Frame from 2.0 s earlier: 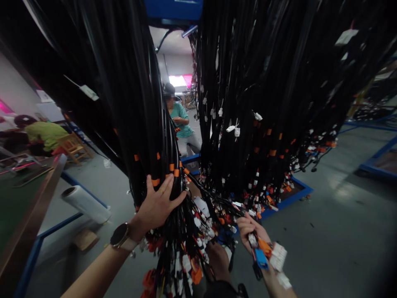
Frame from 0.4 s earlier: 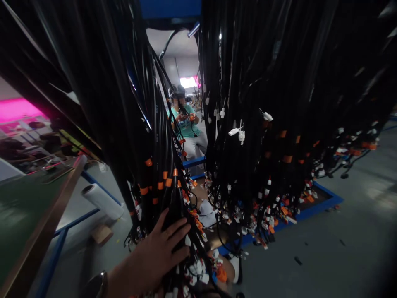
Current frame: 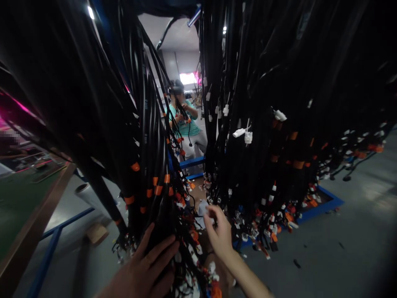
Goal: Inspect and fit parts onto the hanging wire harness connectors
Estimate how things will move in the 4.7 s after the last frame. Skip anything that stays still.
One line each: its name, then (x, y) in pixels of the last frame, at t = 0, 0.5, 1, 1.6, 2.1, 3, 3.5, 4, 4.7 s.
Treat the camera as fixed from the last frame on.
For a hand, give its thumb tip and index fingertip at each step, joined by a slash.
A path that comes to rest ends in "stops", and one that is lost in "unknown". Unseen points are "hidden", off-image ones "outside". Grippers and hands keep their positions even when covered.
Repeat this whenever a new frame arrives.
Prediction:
black wire harness with coloured connectors: hidden (179, 166) (198, 184) (215, 240) (209, 265) outside outside outside outside
left hand: (173, 281)/(173, 275) (152, 271)/(166, 249) (164, 269)/(162, 270) (164, 271)/(174, 267) (178, 277)/(193, 258) unknown
right hand: (204, 220)/(203, 211) (173, 164)/(173, 155) (187, 179)/(185, 175) (201, 190)/(191, 205) (210, 237)/(200, 237) (196, 235)/(178, 241) outside (254, 281)/outside (254, 234)/(251, 218)

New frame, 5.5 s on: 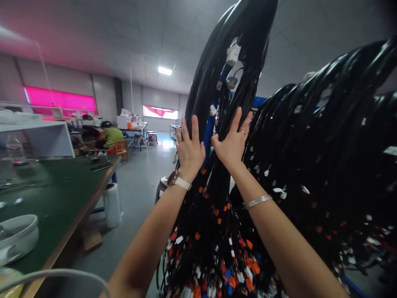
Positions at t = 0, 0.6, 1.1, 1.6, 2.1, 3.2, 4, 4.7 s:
blue wheeled rack loaded with black harnesses: (261, 178) (252, 174) (258, 175) (258, 179) (259, 177) (254, 177) stops
left hand: (204, 141)/(194, 117) (198, 141)/(194, 123) (198, 146)/(194, 126) (199, 147)/(194, 127) (197, 148)/(194, 128) (188, 144)/(183, 124) (188, 150)/(185, 127) (191, 146)/(186, 126)
right hand: (215, 133)/(240, 108) (210, 133)/(226, 117) (302, 167)/(325, 154) (307, 188)/(323, 184) (309, 193)/(322, 189) (308, 200)/(317, 196) (312, 202)/(324, 200) (308, 201)/(321, 200)

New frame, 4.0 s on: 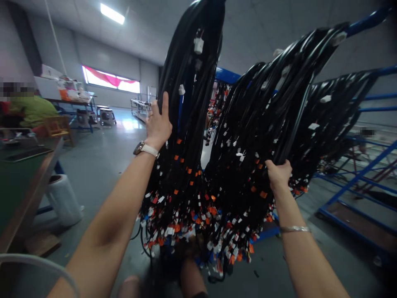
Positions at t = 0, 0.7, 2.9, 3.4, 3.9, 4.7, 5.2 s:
blue wheeled rack loaded with black harnesses: (230, 149) (228, 150) (218, 148) (211, 149) (221, 151) stops
black wire harness with coloured connectors: hidden hidden hidden hidden hidden (215, 217) (209, 244)
left hand: (168, 122)/(164, 94) (170, 119)/(164, 94) (143, 118)/(134, 90) (131, 117)/(117, 85) (150, 179)/(140, 161) (200, 241)/(202, 226) unknown

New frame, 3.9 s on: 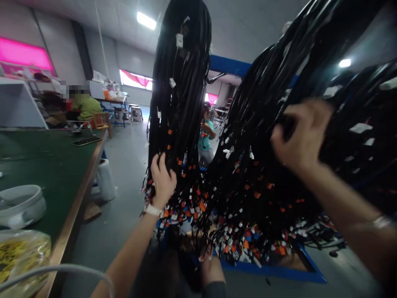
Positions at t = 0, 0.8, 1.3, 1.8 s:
black wire harness with coloured connectors: hidden (227, 217) (218, 240) (205, 243)
left hand: (171, 171)/(164, 155) (209, 237)/(213, 224) unknown
right hand: (258, 163)/(264, 150) (225, 216)/(224, 216) (230, 297)/(215, 279) outside

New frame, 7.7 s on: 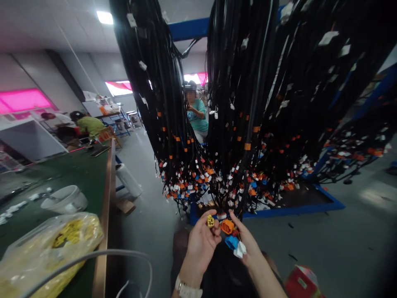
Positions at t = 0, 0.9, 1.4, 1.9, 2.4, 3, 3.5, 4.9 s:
small yellow connector insert: (210, 221) (220, 223) (227, 226) stops
left hand: (209, 216)/(214, 212) (224, 227)/(222, 219) (226, 225)/(225, 225) (225, 224)/(226, 230) (224, 224)/(225, 231) (229, 229)/(228, 219) (227, 229)/(228, 220) (226, 226)/(227, 227)
right hand: (228, 214)/(227, 212) (232, 217)/(230, 216) (230, 217)/(231, 218) (230, 217)/(231, 218) (229, 218)/(231, 218) (230, 220)/(230, 217) (229, 220)/(230, 217) (230, 218)/(235, 218)

